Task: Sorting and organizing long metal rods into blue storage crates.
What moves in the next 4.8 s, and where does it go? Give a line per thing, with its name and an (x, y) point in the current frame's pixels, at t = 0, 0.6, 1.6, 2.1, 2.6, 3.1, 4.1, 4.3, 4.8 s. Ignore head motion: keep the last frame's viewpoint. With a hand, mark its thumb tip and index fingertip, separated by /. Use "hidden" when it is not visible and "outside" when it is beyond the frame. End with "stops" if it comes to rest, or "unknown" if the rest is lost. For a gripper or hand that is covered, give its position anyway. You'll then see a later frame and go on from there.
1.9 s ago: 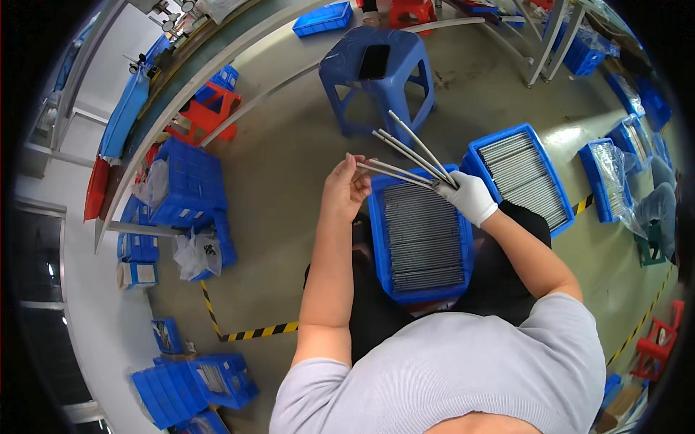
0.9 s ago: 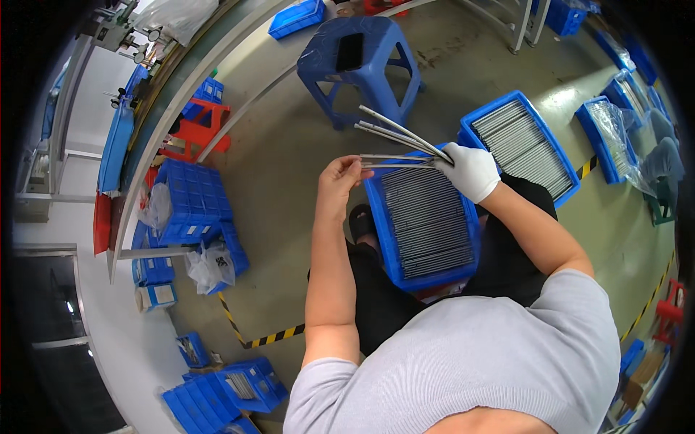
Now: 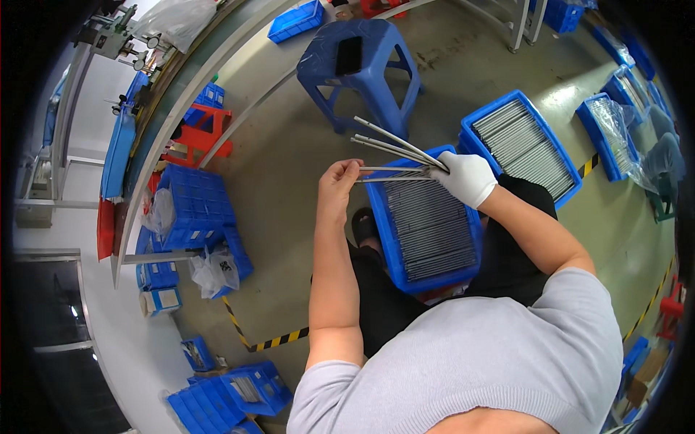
bunch of long metal rods: (406, 159) (410, 152) (405, 178) (405, 178) (404, 182) (403, 183) (402, 187) (402, 196) (402, 204)
left hand: (356, 162)/(360, 161) (328, 162)/(333, 162) (349, 172)/(352, 164) (332, 166)/(338, 163) (353, 174)/(355, 165) (340, 172)/(342, 164) (347, 171)/(351, 167) (330, 162)/(338, 163) (343, 167)/(350, 166)
right hand: (431, 171)/(444, 169) (434, 168)/(448, 168) (426, 189)/(428, 194) (426, 187)/(433, 192) (424, 188)/(432, 196) (424, 191)/(433, 194) (426, 195)/(438, 193) (427, 203)/(439, 202) (425, 211)/(437, 208)

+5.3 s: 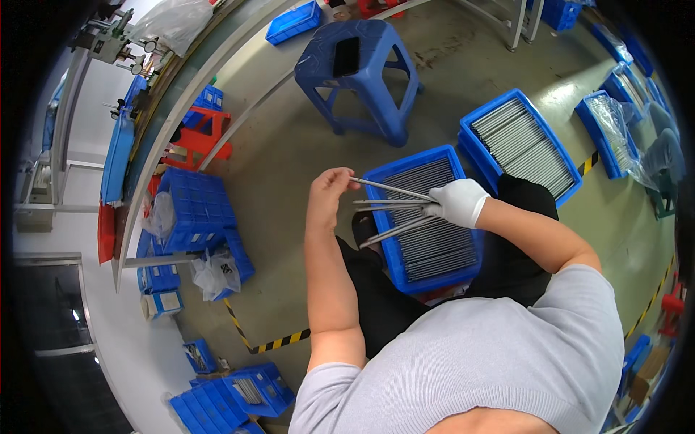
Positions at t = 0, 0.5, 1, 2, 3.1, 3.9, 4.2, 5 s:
bunch of long metal rods: (402, 204) (393, 192) (453, 160) (519, 154) (515, 149) hidden hidden hidden
small round metal ring gauge: (350, 178) (327, 168) (369, 151) (375, 155) (370, 159) (353, 157) (340, 167) (336, 164)
left hand: (343, 170)/(349, 170) (314, 163)/(333, 160) (365, 142)/(378, 143) (365, 145)/(379, 152) (359, 149)/(374, 155) (341, 148)/(357, 154) (328, 158)/(346, 162) (325, 157)/(344, 160)
right hand: (429, 210)/(439, 204) (427, 217)/(432, 199) (446, 178)/(443, 165) (523, 154)/(521, 149) (518, 147)/(517, 147) (442, 176)/(442, 175) (444, 216)/(444, 208) (448, 216)/(448, 215)

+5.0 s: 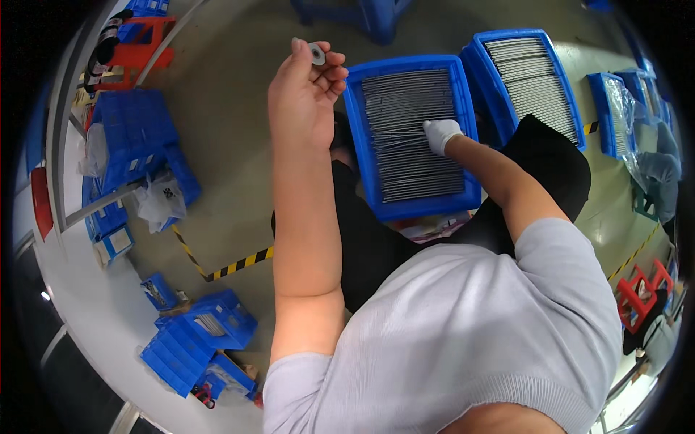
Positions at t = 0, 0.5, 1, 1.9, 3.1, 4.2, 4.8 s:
small round metal ring gauge: (315, 53) (319, 44) (331, 38) (317, 42) (348, 62) (342, 67) (352, 73)
bunch of long metal rods: (410, 135) (436, 133) (445, 131) (420, 32) (411, 40) (410, 56) (409, 65)
left hand: (299, 42)/(328, 48) (304, 32)/(327, 40) (312, 26)/(336, 32) (298, 36)/(319, 37) (355, 54)/(356, 57) (344, 58)/(346, 53) (350, 62)/(352, 63)
right hand: (434, 135)/(434, 133) (451, 135)/(454, 133) (466, 133)/(468, 130) (453, 64)/(460, 65) (454, 65)/(471, 65) (456, 80)/(471, 78) (452, 84)/(467, 81)

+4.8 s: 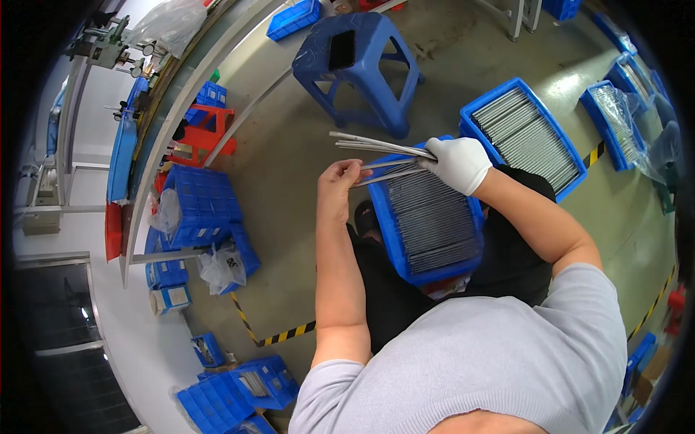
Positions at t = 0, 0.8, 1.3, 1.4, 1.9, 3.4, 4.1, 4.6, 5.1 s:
small round metal ring gauge: (357, 168) (341, 164) hidden hidden hidden hidden hidden hidden hidden
bunch of long metal rods: (391, 155) (396, 167) (393, 169) (393, 166) (394, 167) (393, 173) (395, 177) (395, 188) (392, 189)
left hand: (353, 161)/(357, 161) (333, 161)/(344, 157) (345, 169)/(349, 166) (346, 169)/(350, 166) (356, 173)/(359, 171) (343, 171)/(346, 168) (323, 171)/(332, 170) (342, 173)/(347, 167) (355, 174)/(359, 170)
right hand: (423, 161)/(437, 155) (419, 179)/(427, 183) (418, 174)/(427, 180) (422, 171)/(430, 174) (424, 167)/(438, 166) (425, 174)/(437, 171) (423, 180)/(433, 180) (422, 187)/(434, 184) (420, 190)/(433, 188)

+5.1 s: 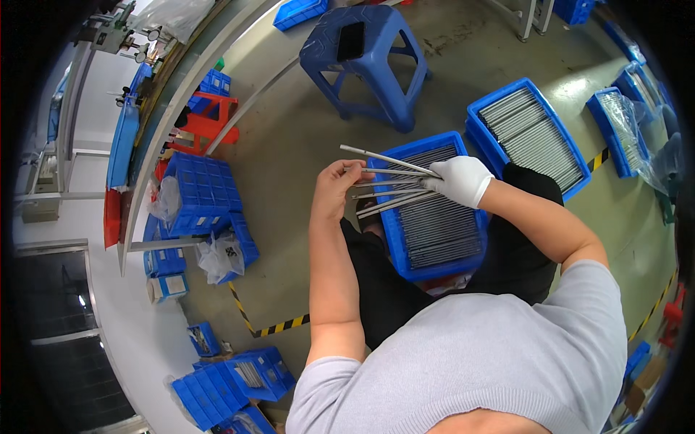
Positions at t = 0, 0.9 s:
bunch of long metal rods: (397, 182) (398, 206)
left hand: (360, 165)/(364, 161) (341, 160)/(351, 158)
right hand: (425, 184)/(439, 182) (424, 198)/(438, 205)

